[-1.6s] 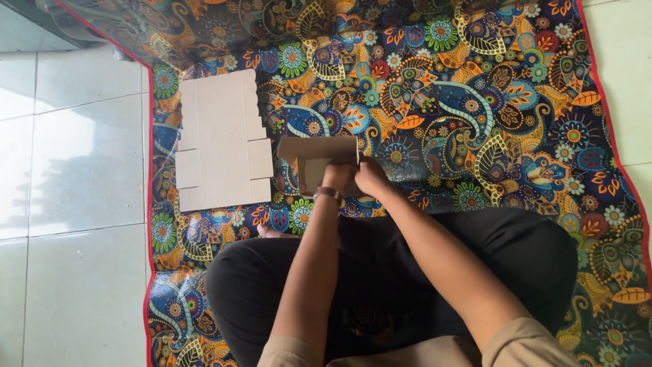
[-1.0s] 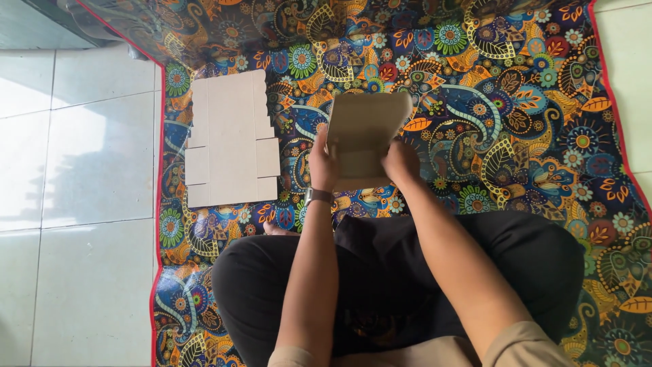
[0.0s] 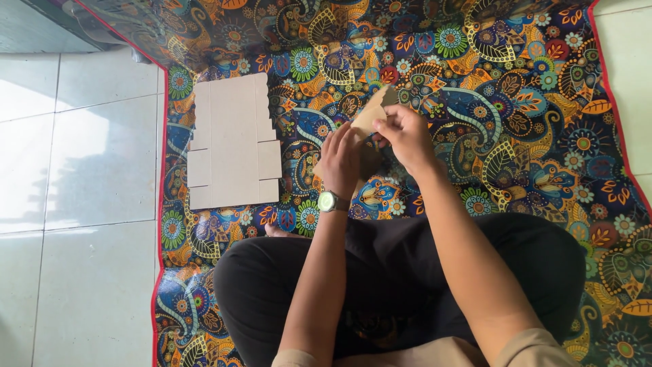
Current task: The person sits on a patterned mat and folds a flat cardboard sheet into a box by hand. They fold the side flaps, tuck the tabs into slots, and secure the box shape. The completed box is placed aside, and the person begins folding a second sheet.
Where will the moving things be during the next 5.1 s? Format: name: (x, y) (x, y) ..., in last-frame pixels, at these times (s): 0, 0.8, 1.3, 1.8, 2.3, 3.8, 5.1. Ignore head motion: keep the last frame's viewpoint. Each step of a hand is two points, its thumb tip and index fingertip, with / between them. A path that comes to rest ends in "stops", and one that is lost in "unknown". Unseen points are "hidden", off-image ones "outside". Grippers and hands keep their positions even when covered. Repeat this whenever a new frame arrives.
brown cardboard box with scalloped lid: (365, 135) (358, 150) (357, 146) (357, 146) (359, 146) (364, 151) (368, 142)
left hand: (358, 140)/(355, 126) (345, 128)/(344, 126) (351, 129)/(347, 129) (349, 130)/(347, 126) (351, 131)/(349, 126) (349, 132)/(348, 129) (356, 129)/(351, 127)
right hand: (372, 122)/(373, 123) (360, 128)/(360, 130) (358, 130)/(359, 131) (358, 130)/(360, 134) (360, 129)/(361, 135) (360, 131)/(356, 135) (360, 131)/(357, 131)

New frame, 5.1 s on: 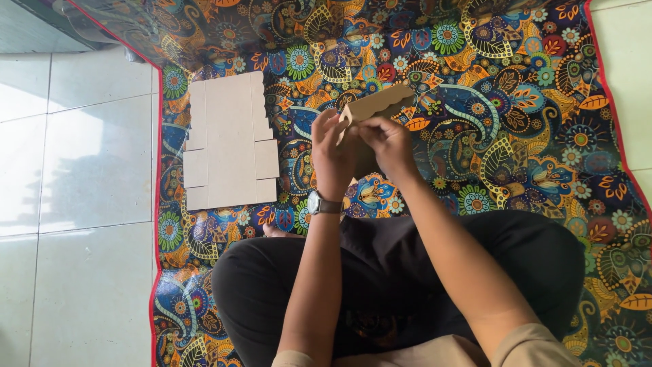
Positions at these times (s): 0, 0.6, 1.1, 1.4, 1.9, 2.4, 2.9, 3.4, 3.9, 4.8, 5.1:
brown cardboard box with scalloped lid: (367, 141) (376, 143) (377, 143) (384, 145) (366, 158) (345, 152) (360, 159) (340, 131) (335, 138) stops
left hand: (354, 128)/(349, 125) (361, 133)/(351, 117) (355, 133)/(346, 110) (355, 137)/(348, 110) (334, 136)/(329, 117) (305, 134)/(286, 122) (356, 132)/(338, 138) (344, 131)/(338, 132) (342, 138)/(345, 135) (350, 136)/(348, 134) (351, 136)/(348, 136)
right hand: (358, 129)/(355, 129) (358, 127)/(359, 129) (357, 127)/(355, 128) (357, 128)/(355, 132) (358, 127)/(363, 133) (382, 121)/(379, 122) (386, 116)/(383, 117) (364, 130)/(363, 123) (357, 130)/(359, 129) (359, 133)/(361, 136) (357, 133)/(360, 136)

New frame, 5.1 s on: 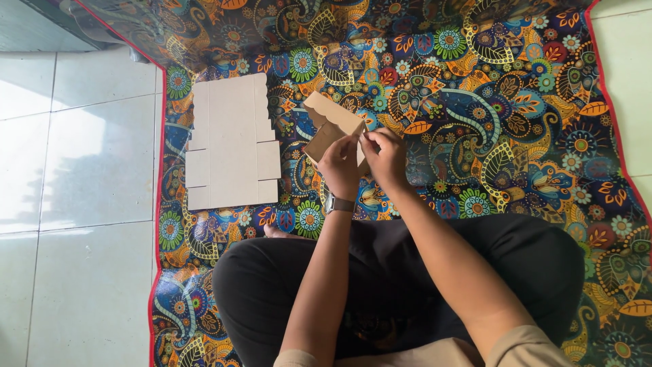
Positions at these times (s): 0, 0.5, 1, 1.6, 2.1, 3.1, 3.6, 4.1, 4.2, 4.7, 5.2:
brown cardboard box with scalloped lid: (336, 137) (338, 136) (336, 139) (337, 141) (334, 151) (352, 144) (354, 147) (351, 168) (352, 168) (349, 158) (351, 145)
left hand: (355, 137)/(352, 137) (351, 139)/(350, 139) (357, 142)/(356, 140) (356, 143)/(356, 141) (353, 139)/(354, 138) (349, 138)/(344, 137) (326, 149)/(323, 131) (314, 167)/(332, 157) (316, 173)/(331, 160) (330, 180)/(332, 146) (333, 147)/(319, 138)
right hand: (361, 135)/(364, 138) (355, 141)/(360, 138) (358, 140)/(360, 138) (362, 138)/(360, 138) (353, 145)/(361, 135) (373, 128)/(381, 111) (383, 136)/(379, 104) (390, 163)/(386, 163) (384, 169)/(383, 167) (378, 183)/(372, 163) (367, 184)/(368, 142)

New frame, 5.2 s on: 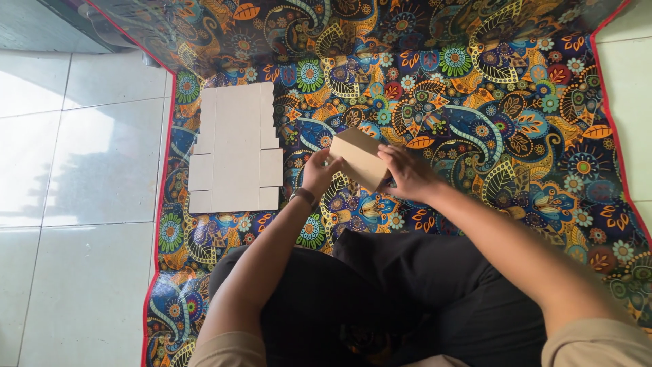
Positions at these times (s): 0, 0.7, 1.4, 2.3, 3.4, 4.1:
brown cardboard box with scalloped lid: (361, 158) (363, 159) (471, 73) (454, 73) stops
flat die-cut cardboard sheet: (236, 149) (236, 149) (236, 149) (236, 149) (233, 143) (231, 128)
left hand: (340, 158)/(327, 148) (336, 146)/(333, 160) (363, 218)/(360, 185) (312, 183)/(317, 174) (235, 194)/(233, 192) (210, 154)/(210, 151)
right hand: (374, 196)/(376, 154) (378, 184)/(369, 160) (463, 96)/(461, 79) (441, 137)/(436, 130) (425, 202)/(421, 181) (422, 200)/(423, 184)

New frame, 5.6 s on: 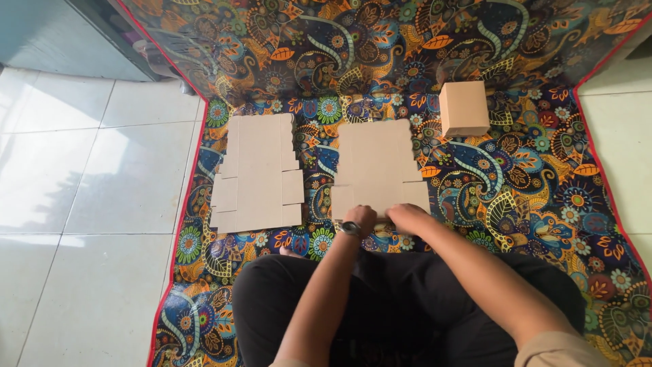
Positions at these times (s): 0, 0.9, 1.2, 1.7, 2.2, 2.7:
left hand: (375, 224)/(371, 223) (367, 223)/(367, 216) (369, 226)/(363, 210) (378, 224)/(382, 201) (381, 233)/(383, 213) (384, 231)/(381, 210)
right hand: (390, 224)/(391, 220) (391, 220)/(385, 200) (395, 220)/(389, 187) (384, 195)/(395, 172) (389, 145)/(389, 124) (390, 132)/(389, 128)

